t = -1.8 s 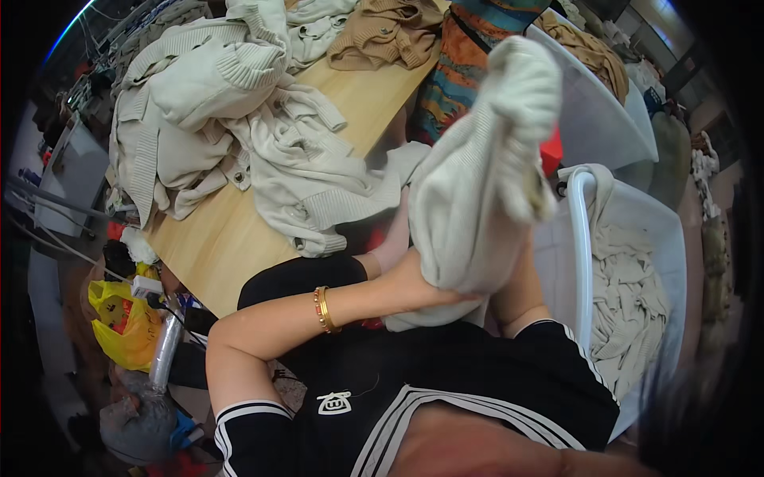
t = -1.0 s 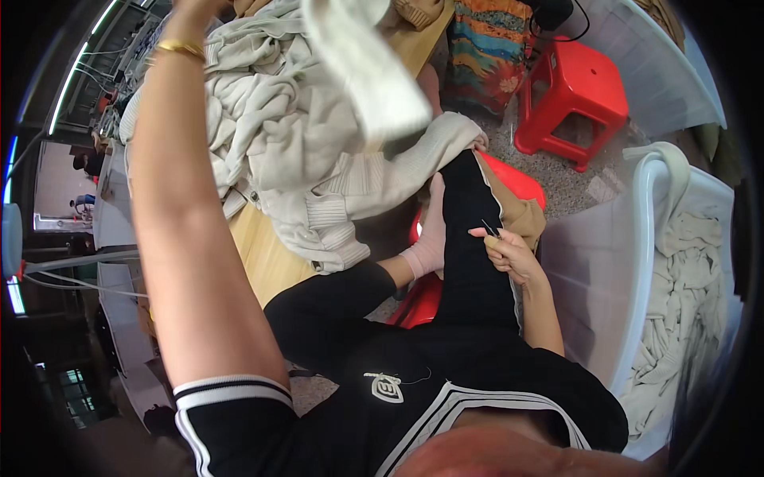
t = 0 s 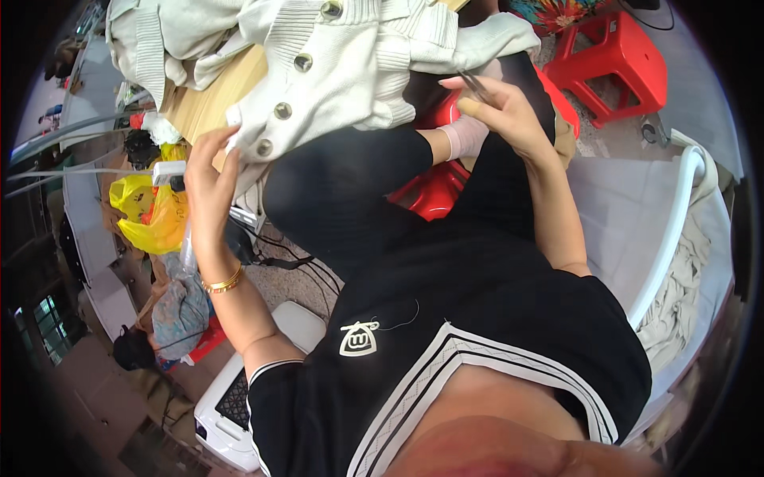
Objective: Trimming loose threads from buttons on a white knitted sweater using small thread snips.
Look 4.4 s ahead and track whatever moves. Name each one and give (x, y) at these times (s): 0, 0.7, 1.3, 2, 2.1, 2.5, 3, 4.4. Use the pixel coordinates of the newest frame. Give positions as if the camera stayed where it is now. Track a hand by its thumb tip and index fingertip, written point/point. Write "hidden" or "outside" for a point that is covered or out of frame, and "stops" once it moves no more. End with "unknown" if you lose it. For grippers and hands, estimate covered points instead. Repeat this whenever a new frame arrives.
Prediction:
white knitted sweater with large buttons: (340, 66) (361, 78) (315, 160) (322, 186) (321, 190) (326, 190) (330, 188) (336, 191)
small metal thread snips: (477, 89) (449, 94) (408, 164) (350, 146) (340, 153) (340, 147) (351, 144) (347, 144)
left hand: (240, 149)/(241, 126) (348, 41)/(345, 33) (251, 247)/(276, 189) (298, 152)/(298, 135) (298, 154)/(295, 140) (295, 146)/(290, 141) (303, 154)/(305, 140) (316, 155)/(304, 149)
right hand: (461, 107)/(447, 86) (439, 108)/(427, 79) (403, 202)/(374, 119) (343, 151)/(324, 117) (342, 166)/(320, 130) (342, 152)/(324, 126) (349, 149)/(334, 118) (357, 152)/(349, 130)

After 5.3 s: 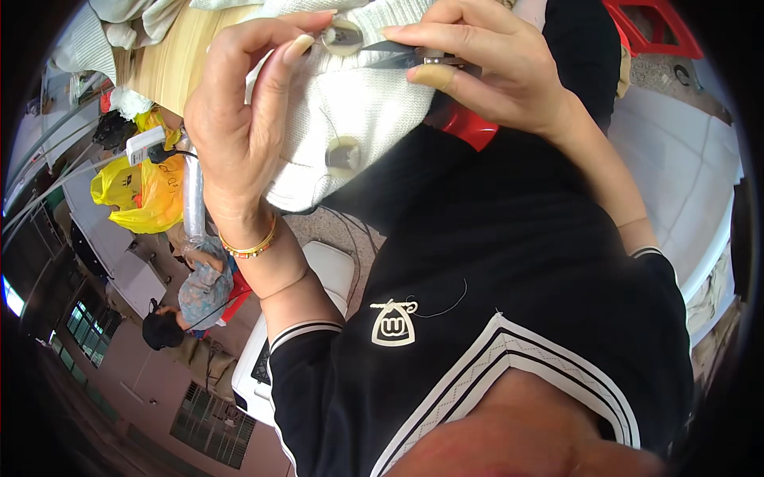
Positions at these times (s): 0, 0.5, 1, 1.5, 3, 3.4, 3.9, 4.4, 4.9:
white knitted sweater with large buttons: (346, 107) (345, 111) (349, 100) (352, 100) (353, 107) (327, 127) (322, 100) (338, 68) (319, 57)
small metal thread snips: (415, 56) (380, 46) (389, 24) (367, 29) (337, 37) (361, 27) (393, 17) hidden (389, 71)
left hand: (293, 45)/(296, 30) (259, 38)/(263, 27) (255, 39)/(253, 31) (248, 44)/(251, 29) (249, 44)/(250, 31) (162, 162)/(144, 161) (280, 161)/(260, 163) (276, 125)/(242, 112) (291, 92)/(274, 81)
right hand: (421, 77)/(392, 22) (393, 57)/(359, 10) (395, 40)/outside (379, 38)/(347, 4) (356, 35)/(326, 14) (371, 22)/outside outside unknown

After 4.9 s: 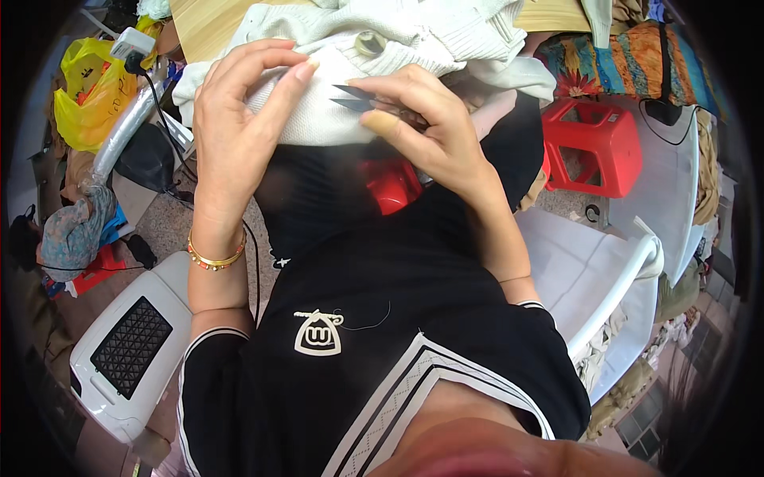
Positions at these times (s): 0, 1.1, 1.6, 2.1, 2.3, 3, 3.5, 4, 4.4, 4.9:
white knitted sweater with large buttons: (340, 66) (311, 108) (300, 116) (318, 100) (327, 99) (319, 92) (322, 94) (327, 95) (322, 95) (319, 96)
small metal thread snips: (376, 104) (328, 81) (340, 98) (365, 62) (370, 60) (369, 70) (368, 59) (377, 57) (368, 89) (354, 81)
left hand: (305, 75)/(297, 60) (258, 55)/(278, 46) (274, 92)/(275, 74) (286, 72)/(291, 56) (298, 62)/(298, 53) (294, 55)/(292, 38) (286, 46)/(283, 36) (307, 53)/(304, 45) stops
right hand: (368, 124)/(358, 88) (337, 101)/(319, 66) (334, 99)/(311, 68) (328, 70)/(325, 54) (329, 68)/(327, 55) (342, 68)/(338, 47) (331, 68)/(328, 53) (340, 60)/(331, 51) (365, 105)/(362, 64) (355, 100)/(351, 65)

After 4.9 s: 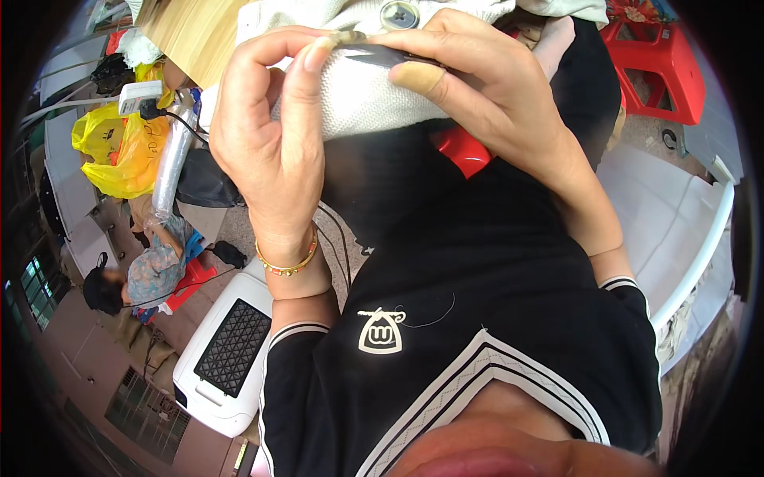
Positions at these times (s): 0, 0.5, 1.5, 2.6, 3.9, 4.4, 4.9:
white knitted sweater with large buttons: (358, 89) (362, 93) (371, 92) (366, 90) (343, 102) (379, 117) (361, 117)
small metal thread snips: (394, 57) (391, 57) (396, 56) (394, 48) (587, 14) (492, 32) (465, 18)
left hand: (318, 43)/(313, 37) (316, 43)/(315, 36) (308, 41)/(309, 27) (317, 36)/(316, 29) (195, 179)/(189, 132) (330, 129)/(305, 91) (294, 115)/(279, 108)
right hand: (403, 79)/(383, 39) (402, 79)/(381, 50) (401, 67)/(372, 38) (389, 74)/(374, 31) (501, 0)/outside (440, 32)/(444, 5) outside

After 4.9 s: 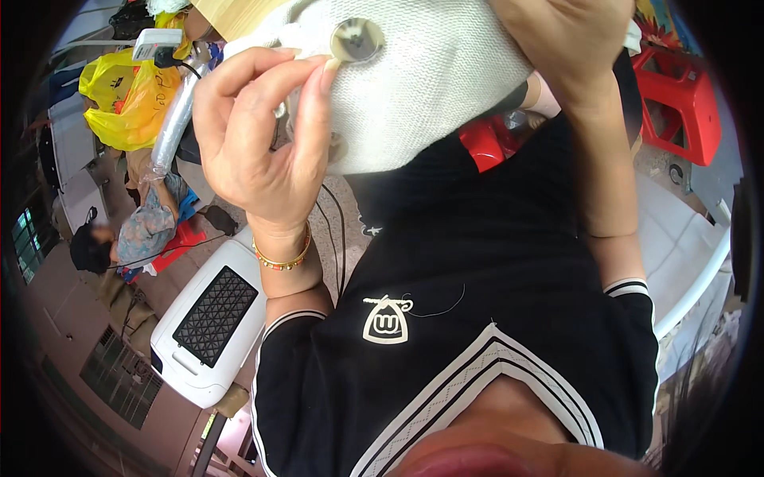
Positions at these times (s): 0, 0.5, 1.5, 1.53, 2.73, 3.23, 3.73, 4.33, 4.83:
white knitted sweater with large buttons: (406, 83) (392, 79) (372, 97) (373, 97) (383, 108) (409, 38) (436, 45) (392, 85) (367, 94)
small metal thread snips: (520, 12) outside (370, 40) (370, 39) (475, 16) (493, 5) outside (424, 45) (424, 35)
left hand: (329, 72)/(317, 59) (316, 56)/(302, 45) (286, 47)/(278, 35) (285, 46)/(278, 34) (308, 147)/(301, 136) (350, 109)/(320, 65) (390, 70)/(383, 29) (305, 38)/(321, 20) (283, 76)/(264, 50)
right hand: outside outside (409, 63)/(377, 10) (410, 66)/(379, 11) (403, 35)/(400, 3) outside outside (433, 75)/(407, 12) (421, 73)/(401, 14)

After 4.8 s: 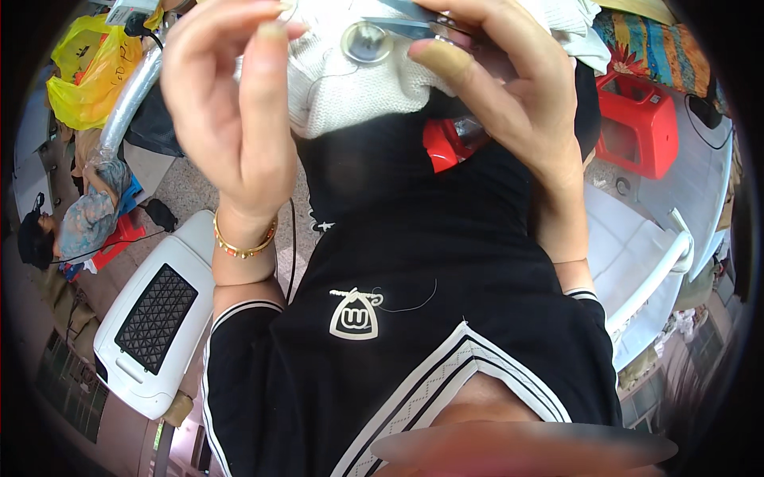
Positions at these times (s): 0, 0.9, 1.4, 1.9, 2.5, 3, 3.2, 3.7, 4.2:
white knitted sweater with large buttons: (364, 72) (391, 60) (370, 61) (364, 58) (367, 54) (362, 59) (368, 61) (338, 40) (433, 65)
small metal thread snips: (430, 26) (441, 10) (434, 44) (412, 38) (416, 38) (405, 36) (413, 38) (442, 30) hidden
left hand: (280, 37)/(265, 7) (360, 51)/(348, 22) (335, 17)/(321, 13) (325, 21)/(309, 11) (334, 33)/(313, 22) (338, 45)/(307, 32) (354, 49)/(328, 33) (295, 88)/(266, 39) (225, 185)/(221, 36)
right hand: (417, 62)/(412, 2) (394, 16)/(365, 12) (429, 70)/(432, 2) (419, 68)/(420, 10) (412, 65)/outside (402, 63)/outside (404, 61)/(408, 3) (397, 43)/outside (658, 26)/(645, 14)

